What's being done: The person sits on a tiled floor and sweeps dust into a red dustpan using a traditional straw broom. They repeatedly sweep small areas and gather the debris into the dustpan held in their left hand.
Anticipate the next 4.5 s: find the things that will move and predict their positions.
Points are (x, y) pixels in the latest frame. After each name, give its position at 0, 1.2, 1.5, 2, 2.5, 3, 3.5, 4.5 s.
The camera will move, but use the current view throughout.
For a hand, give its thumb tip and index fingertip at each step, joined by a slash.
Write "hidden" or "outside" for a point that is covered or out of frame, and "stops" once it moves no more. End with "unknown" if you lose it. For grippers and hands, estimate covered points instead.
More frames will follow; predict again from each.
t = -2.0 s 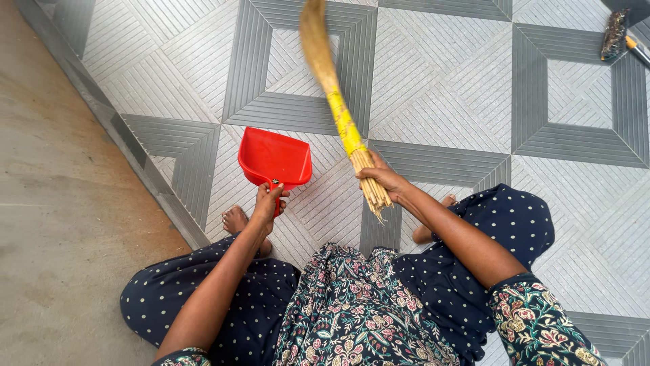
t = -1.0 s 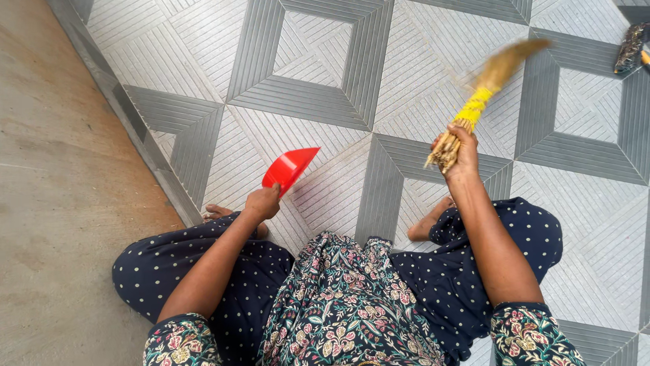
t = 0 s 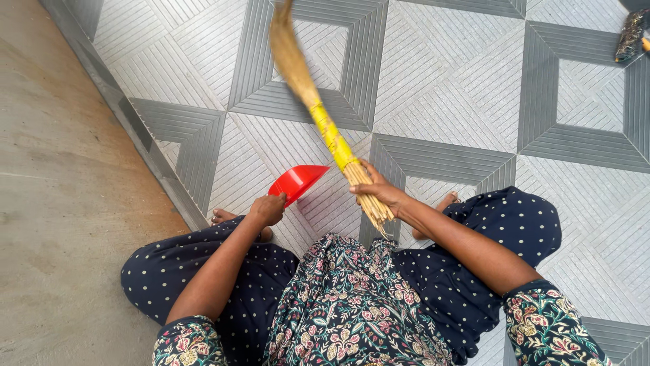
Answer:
straw broom with yellow wrap: (322, 117) (523, 176) (500, 117) (343, 107) (335, 78) (480, 114) (455, 112) (298, 110)
right hand: (354, 191)/(358, 159) (467, 155)/(468, 157) (458, 145)/(466, 139) (361, 166)/(360, 153) (374, 142)/(368, 127) (436, 123)/(440, 123) (412, 148)/(428, 140) (361, 171)/(353, 135)

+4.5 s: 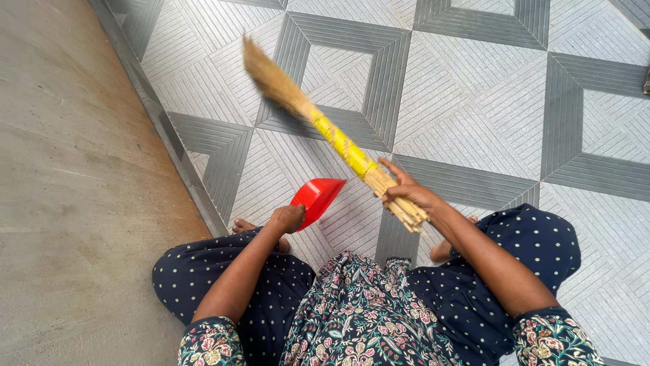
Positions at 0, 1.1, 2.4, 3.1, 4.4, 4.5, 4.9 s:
red plastic dustpan: (316, 199) (318, 197) (321, 197) (295, 210) (323, 202) (323, 200) (325, 217)
straw broom with yellow wrap: (329, 131) (490, 165) (425, 85) (538, 204) (369, 96) (424, 75) (570, 198)
left hand: (302, 218)/(299, 212) (299, 220)/(299, 214) (301, 221)/(299, 214) (275, 238)/(273, 231) (305, 227)/(301, 214) (305, 227)/(301, 214) (311, 247)/(304, 234)
right hand: (386, 197)/(381, 160) (436, 181)/(446, 179) (439, 159)/(447, 131) (485, 165)/(483, 167) (403, 175)/(407, 141) (435, 156)/(449, 126) (517, 163)/(516, 165)

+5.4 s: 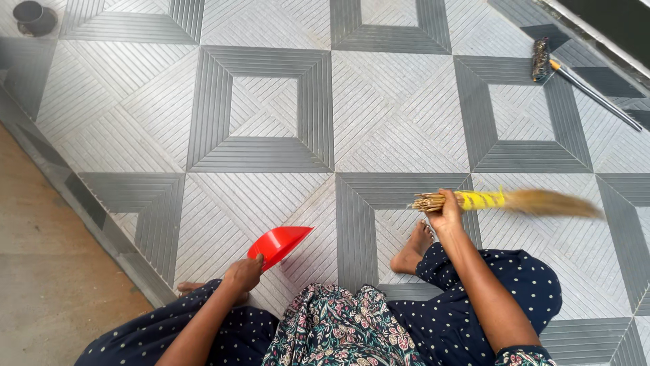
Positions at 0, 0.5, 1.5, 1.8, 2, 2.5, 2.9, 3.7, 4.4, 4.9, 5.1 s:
red plastic dustpan: (278, 244) (283, 243) (274, 228) (258, 228) (256, 227) (253, 220) (264, 215) (246, 218) (244, 221) (242, 216) (244, 215)
straw broom with yellow wrap: (494, 200) (370, 143) (412, 104) (491, 194) (488, 228) (438, 131) (324, 135) (295, 81) (493, 215) (464, 129) (413, 93)
left hand: (260, 270)/(257, 262) (265, 272)/(262, 260) (251, 245)/(252, 242) (235, 251)/(237, 244) (233, 253)/(235, 244) (230, 245)/(230, 234) (239, 236)/(238, 225) (224, 241)/(220, 231) (225, 246)/(218, 238) (225, 241)/(216, 232) (226, 242)/(217, 232)
right hand: (440, 185)/(440, 187) (360, 208)/(372, 186) (412, 159)/(418, 151) (450, 164)/(447, 165) (451, 173)/(444, 168) (396, 150)/(404, 149) (313, 200)/(336, 174) (318, 151)/(314, 150) (450, 158)/(450, 161) (409, 132)/(413, 133) (374, 130)/(378, 128)

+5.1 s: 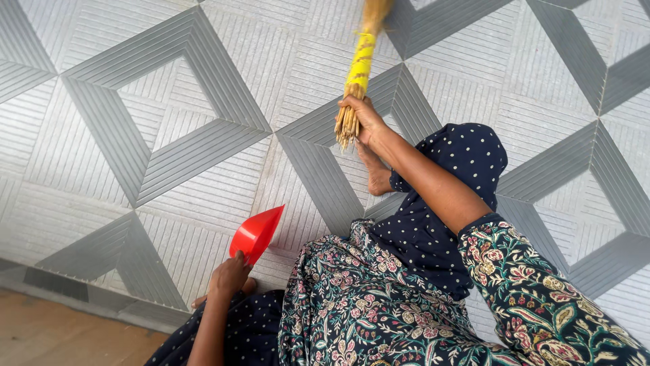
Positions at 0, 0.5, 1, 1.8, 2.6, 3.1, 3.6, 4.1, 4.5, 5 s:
red plastic dustpan: (257, 235) (265, 238) (267, 237) (257, 242) (265, 229) (292, 212) (182, 163) (179, 163) (205, 155) (180, 149)
straw broom with yellow wrap: (364, 51) (254, 142) (218, 159) (448, 122) (312, 91) (286, 122) (286, 188) (306, 160) (333, 116) (265, 219)
left hand: (250, 265)/(238, 259) (260, 269)/(250, 260) (263, 267)/(252, 258) (253, 273)/(240, 265) (259, 259)/(247, 251) (274, 229)/(271, 222) (169, 212)/(163, 221) (175, 203)/(167, 202) (195, 191)/(188, 188) (190, 190)/(180, 186)
right hand: (341, 103)/(345, 100) (290, 201)/(291, 176) (286, 190)/(277, 172) (383, 105)/(384, 108) (307, 146)/(316, 130) (328, 176)/(327, 148) (382, 206)/(349, 203) (388, 185)/(357, 178) (371, 173)/(362, 141) (354, 221)/(321, 218)

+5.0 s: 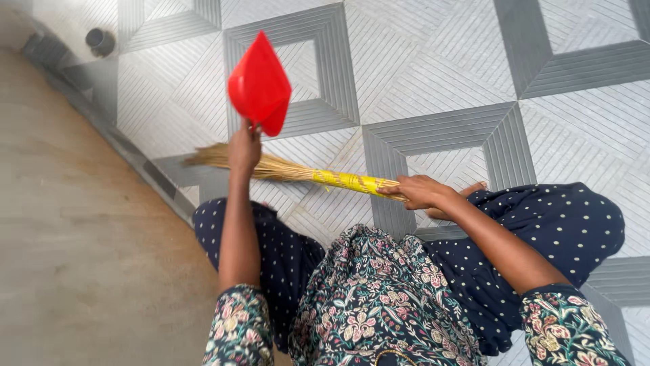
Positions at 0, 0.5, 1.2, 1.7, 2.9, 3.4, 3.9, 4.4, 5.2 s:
red plastic dustpan: (260, 86) (325, 66) (558, 41) (485, 63) (469, 135) (455, 107) (409, 102) (402, 120) (397, 124)
straw broom with yellow wrap: (321, 177) (324, 132) (519, 130) (645, 228) outside (521, 135) (467, 126) (639, 158) outside
left hand: (259, 130)/(251, 123) (310, 118)/(303, 109) (488, 116)/(488, 98) (442, 106)/(439, 94) (441, 138)/(438, 126) (422, 123)/(417, 113) (387, 121)/(381, 109) (380, 130)/(376, 119) (376, 131)/(374, 117)
right hand: (408, 205)/(375, 192) (410, 172)/(382, 160) (510, 217)/(532, 187) (601, 269)/(615, 274) (626, 276)/(630, 276) (488, 220)/(503, 191) (475, 222)/(485, 191) (589, 211)/(604, 211) (619, 270)/(614, 271)

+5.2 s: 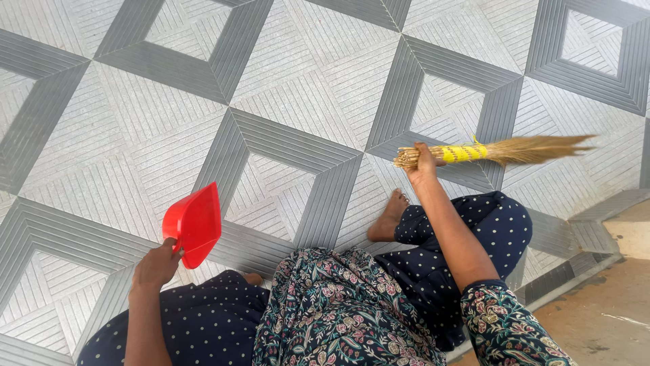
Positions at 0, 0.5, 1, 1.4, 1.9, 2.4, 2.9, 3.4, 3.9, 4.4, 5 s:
red plastic dustpan: (194, 225) (197, 230) (192, 234) (189, 232) (186, 233) (187, 232) (186, 232) (185, 239) (153, 248) (190, 240) (187, 243)
straw broom with yellow wrap: (475, 153) (366, 104) (236, 196) (242, 183) (361, 81) (482, 118) (440, 115) (282, 124) (203, 231) (276, 119) (499, 157)
left hand: (181, 250)/(173, 241) (184, 253)/(176, 244) (180, 257)/(172, 249) (180, 255)/(170, 247) (177, 256)/(167, 247) (176, 256)/(168, 248) (176, 255)/(165, 248) (176, 262)/(167, 257) (159, 264)/(148, 263) (180, 259)/(171, 250) (177, 262)/(170, 256)
right hand: (416, 141)/(417, 143) (358, 170)/(374, 145) (315, 237)/(302, 209) (323, 221)/(317, 189) (385, 125)/(368, 129) (441, 126)/(439, 124) (397, 132)/(399, 133) (296, 191)/(300, 184) (289, 269)/(284, 250) (319, 177)/(318, 159) (457, 129)/(459, 142)

